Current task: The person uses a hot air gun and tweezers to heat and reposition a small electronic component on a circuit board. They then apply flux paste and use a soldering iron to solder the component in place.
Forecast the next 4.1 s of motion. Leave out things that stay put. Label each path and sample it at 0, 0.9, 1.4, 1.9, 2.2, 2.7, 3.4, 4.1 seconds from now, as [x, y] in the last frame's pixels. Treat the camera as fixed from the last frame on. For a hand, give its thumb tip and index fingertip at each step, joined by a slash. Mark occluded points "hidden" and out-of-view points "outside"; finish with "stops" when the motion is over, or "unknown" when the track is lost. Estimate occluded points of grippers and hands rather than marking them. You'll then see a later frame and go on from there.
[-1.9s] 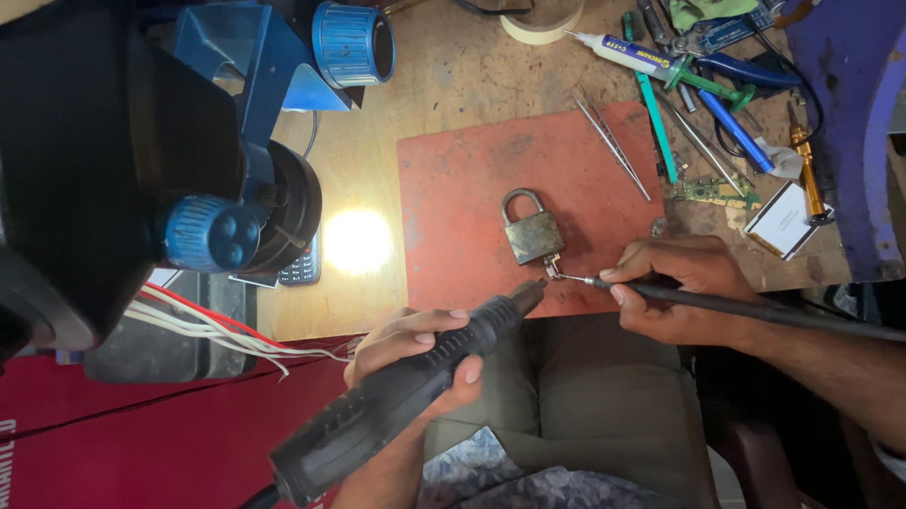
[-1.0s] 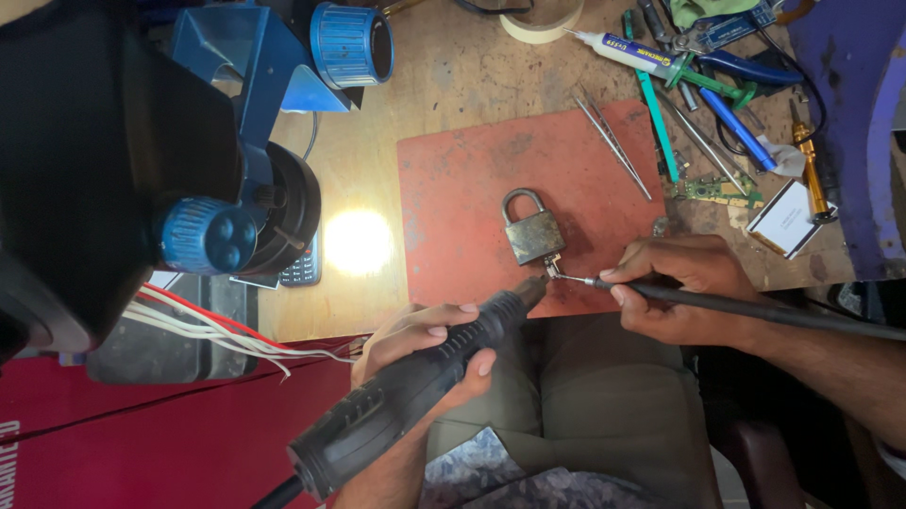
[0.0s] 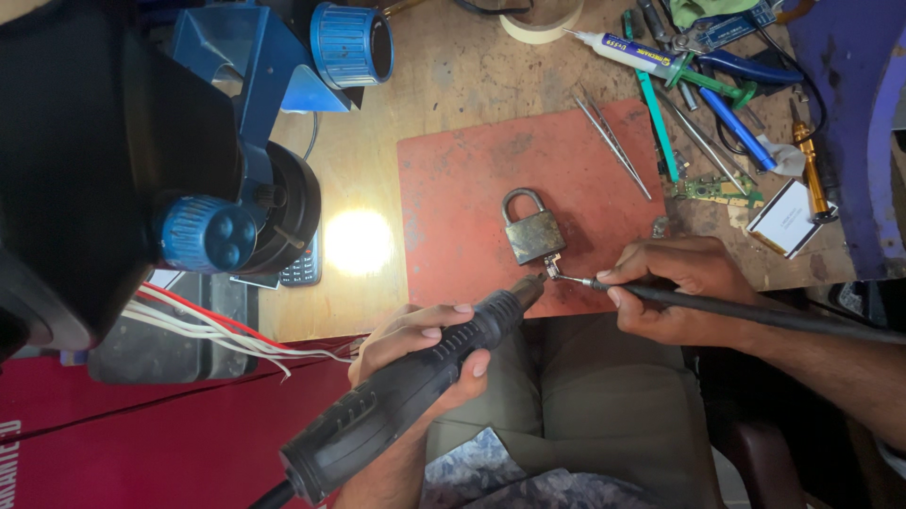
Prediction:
black hot air gun: [412, 385] [385, 394] [382, 393] [385, 393] [399, 389] stops
left hand: [490, 351]/[427, 330] [445, 363]/[377, 346] [445, 361]/[377, 345] [446, 361]/[377, 344] [467, 360]/[396, 340] [477, 353]/[407, 333] stops

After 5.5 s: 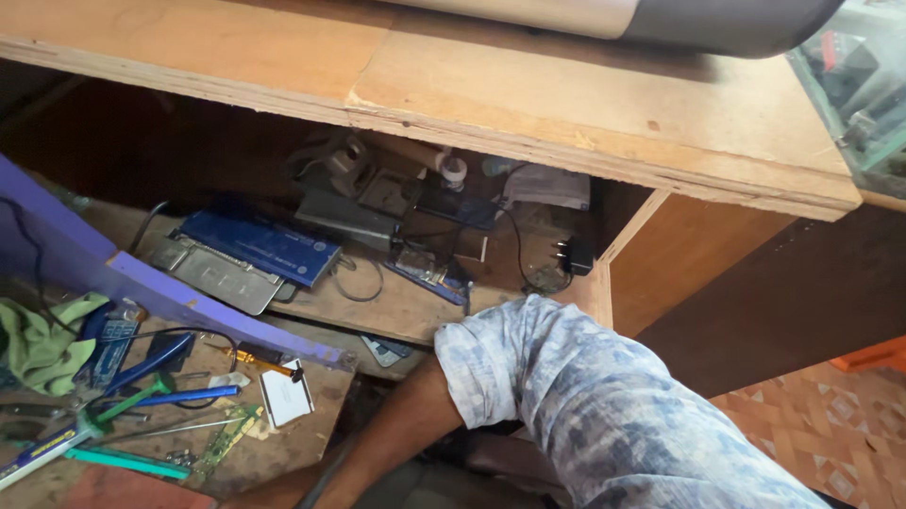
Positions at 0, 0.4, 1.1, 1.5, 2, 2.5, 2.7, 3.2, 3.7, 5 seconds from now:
black hot air gun: hidden [241, 487] [373, 401] stops
black soldering iron: hidden [392, 377] [662, 302] stops

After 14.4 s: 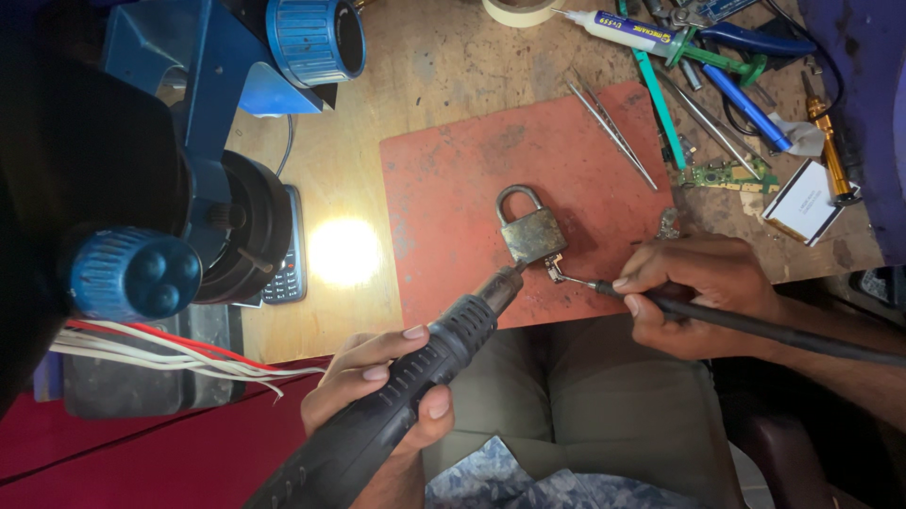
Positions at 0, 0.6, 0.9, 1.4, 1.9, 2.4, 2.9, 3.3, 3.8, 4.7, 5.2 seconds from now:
black hot air gun: [388, 409] [385, 410] [386, 410] [384, 412] [384, 412] [383, 412] [380, 409] [366, 407] [376, 413] [341, 444] [320, 457]
black soldering iron: [691, 308] [691, 310] [690, 310] [691, 308] [688, 307] [687, 307] [707, 294] [788, 258] hidden hidden hidden
left hand: [448, 386]/[369, 366] [446, 389]/[367, 370] [446, 389]/[367, 370] [444, 390]/[363, 370] [444, 389]/[365, 371] [446, 390]/[365, 369] [445, 390]/[365, 370] [411, 400]/[333, 394] [408, 406]/[332, 402] [404, 439]/[316, 408] [384, 443]/[293, 418]
right hand: [630, 302]/[635, 285] [631, 302]/[635, 283] [628, 301]/[639, 286] [632, 299]/[635, 280] [627, 299]/[629, 280] [628, 299]/[627, 277] [644, 281]/[645, 265] [725, 212]/[747, 189] unknown

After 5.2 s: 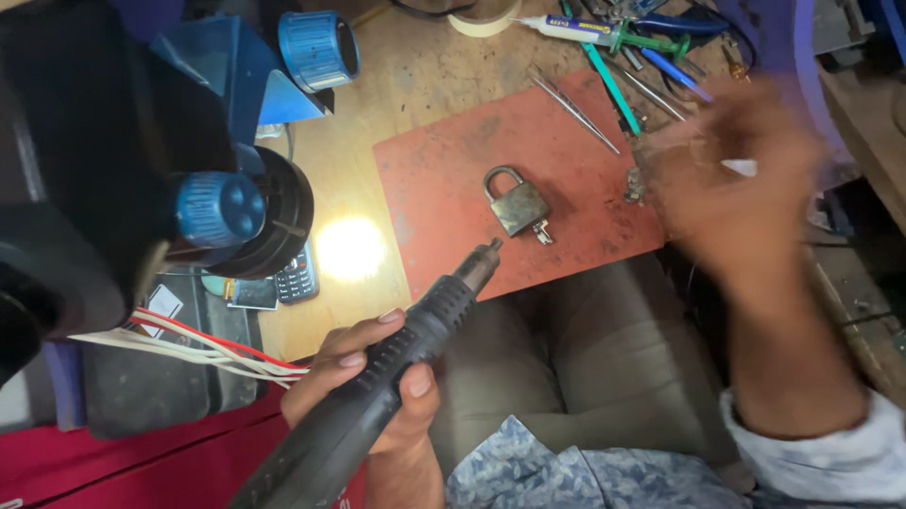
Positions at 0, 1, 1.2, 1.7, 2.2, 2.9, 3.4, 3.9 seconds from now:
black hot air gun: [371, 390] [356, 400] stops
metal padlock: [518, 205] [551, 129] stops
small circuit board with connector: [542, 232] [542, 232] [542, 232] [537, 213] [538, 226] [536, 238] [544, 225] [537, 237]
left hand: [426, 368]/[342, 363] [408, 377]/[324, 374] stops
right hand: [625, 181]/[657, 135] [559, 148]/[563, 114] [573, 192]/[554, 177] [554, 225]/[559, 209] [566, 246]/[570, 223] [561, 246]/[555, 231] [563, 253]/[564, 244] [561, 242]/[543, 222]

